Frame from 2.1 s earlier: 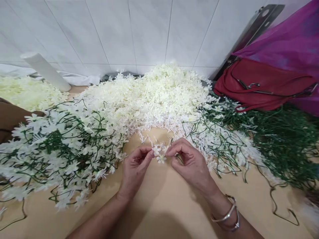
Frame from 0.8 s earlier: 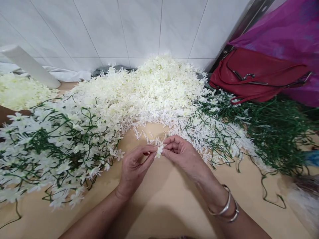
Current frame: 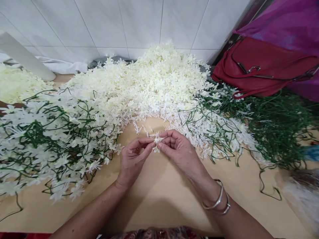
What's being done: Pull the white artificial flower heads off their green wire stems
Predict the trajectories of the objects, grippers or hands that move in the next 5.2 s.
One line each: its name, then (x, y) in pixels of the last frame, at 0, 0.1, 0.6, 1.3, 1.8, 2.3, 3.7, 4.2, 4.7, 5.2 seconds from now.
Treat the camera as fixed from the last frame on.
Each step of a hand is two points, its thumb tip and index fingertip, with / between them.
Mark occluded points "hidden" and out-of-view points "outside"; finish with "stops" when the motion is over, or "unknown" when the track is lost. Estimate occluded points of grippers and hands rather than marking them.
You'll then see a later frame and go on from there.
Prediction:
white artificial flower head: (158, 139) (158, 138) (159, 141) (154, 137) (155, 137) (157, 140) (156, 142) (156, 142) (160, 140) (155, 152)
left hand: (155, 145)/(153, 142) (155, 144)/(153, 142) (155, 146)/(156, 145) (154, 140)/(150, 137) (154, 139)/(149, 138) (156, 145)/(156, 143) (154, 145)/(155, 143) (155, 145)/(156, 142) (152, 130)/(151, 128) (152, 108)/(157, 106)
right hand: (157, 143)/(160, 137) (157, 142)/(161, 136) (161, 142)/(163, 135) (161, 140)/(158, 142) (162, 141)/(163, 142) (162, 142)/(160, 140) (160, 141)/(158, 146) (159, 140)/(156, 141) (163, 140)/(162, 142) (155, 150)/(156, 154)

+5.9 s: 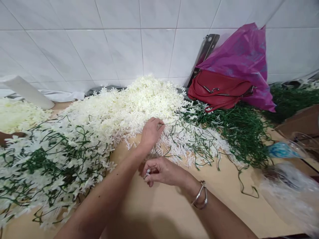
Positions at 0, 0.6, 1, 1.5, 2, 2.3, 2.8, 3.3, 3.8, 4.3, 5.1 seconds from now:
white artificial flower head: (148, 173) (147, 163) (157, 145) (157, 143) (154, 148) (152, 153) (157, 148) (152, 153) stops
green wire stem: hidden hidden (141, 140) (139, 145) (144, 151) (145, 155) (141, 163) (145, 168) (144, 168) (144, 165) (144, 163)
left hand: (163, 125)/(163, 125) (137, 143)/(135, 140) (144, 150)/(147, 149) (134, 141)/(132, 141) (142, 151)/(141, 150) (146, 150)/(136, 162) (144, 147)/(141, 153) (149, 151)/(148, 155) (149, 152)/(148, 155) (148, 151)/(147, 154) (147, 150)/(147, 153)
right hand: (143, 182)/(145, 178) (148, 162)/(150, 161) (159, 141)/(160, 142) (158, 143)/(159, 141) (154, 147)/(155, 147) (152, 151)/(153, 151) (157, 147)/(158, 146) (151, 152)/(154, 152) (150, 153)/(153, 154) (149, 151)/(152, 153) (149, 152)/(151, 151)

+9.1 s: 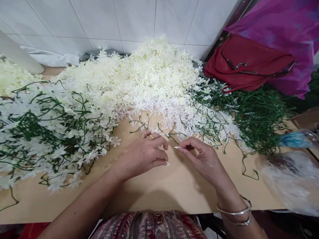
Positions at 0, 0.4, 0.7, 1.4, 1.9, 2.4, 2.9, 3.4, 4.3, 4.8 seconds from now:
white artificial flower head: hidden (156, 153) (156, 153) (156, 153) (156, 153) (156, 153) (156, 153) (157, 171) hidden hidden
white six-petal flower head: (167, 163) (159, 130) (160, 133) (164, 135) (165, 132) (166, 133) (171, 135) (173, 132) (158, 143) (158, 143)
green wire stem: hidden (140, 157) (140, 157) (140, 157) (140, 157) (142, 157) (144, 157) (149, 166) (153, 143) (154, 144)
white plastic stamen: (177, 147) (166, 134) (162, 135) hidden hidden hidden (167, 138) (170, 135) hidden hidden
left hand: (169, 161)/(167, 161) (157, 130)/(157, 126) (160, 133)/(161, 129) (159, 136)/(168, 131) (160, 136)/(161, 131) (163, 140)/(165, 138) (148, 150)/(153, 152) (154, 159)/(155, 160) (152, 146)/(151, 145) (153, 146)/(152, 147)
right hand: (181, 147)/(181, 151) (169, 134)/(168, 136) (164, 134)/(163, 138) (166, 134)/(168, 128) (165, 132)/(168, 134) (166, 134)/(166, 129) (169, 134)/(171, 133) (171, 131)/(175, 133) (156, 143)/(157, 143) (157, 142)/(159, 143)

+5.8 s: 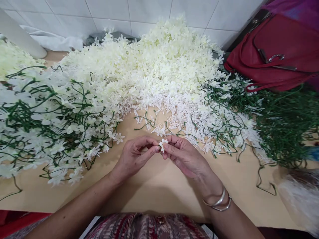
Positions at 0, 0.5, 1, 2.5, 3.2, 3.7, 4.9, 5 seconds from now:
handful of white flower heads: hidden hidden hidden hidden hidden (167, 78) (171, 88) (175, 89)
right hand: (162, 145)/(164, 146) (161, 145)/(163, 146) (161, 145)/(163, 147) (143, 135)/(139, 119) (182, 111)/(177, 113) (185, 112)/(179, 110) stops

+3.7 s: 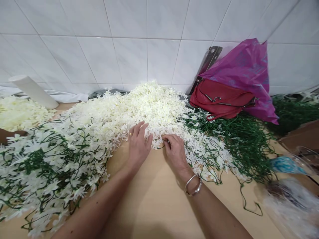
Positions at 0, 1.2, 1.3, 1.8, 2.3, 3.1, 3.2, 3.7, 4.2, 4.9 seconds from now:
handful of white flower heads: (148, 118) (153, 123) (154, 125) (157, 166) (154, 169) stops
small white flower head: hidden hidden hidden hidden hidden (158, 148) (156, 144) (152, 143) (157, 144) (158, 145)
left hand: (152, 134)/(150, 124) (152, 124)/(156, 119) (152, 126)/(158, 121) (159, 156)/(157, 144) (151, 148)/(152, 140) (156, 148)/(157, 147) (154, 146)/(155, 144) (151, 145)/(152, 142) (155, 149)/(156, 144) (154, 150)/(158, 144)
right hand: (166, 141)/(161, 139) (166, 141)/(162, 140) (166, 141)/(162, 140) (173, 136)/(168, 134) (164, 140)/(162, 142) (167, 138)/(166, 137) (166, 138)/(165, 138) (157, 145)/(157, 145) (160, 145)/(158, 148) (157, 146)/(159, 143)

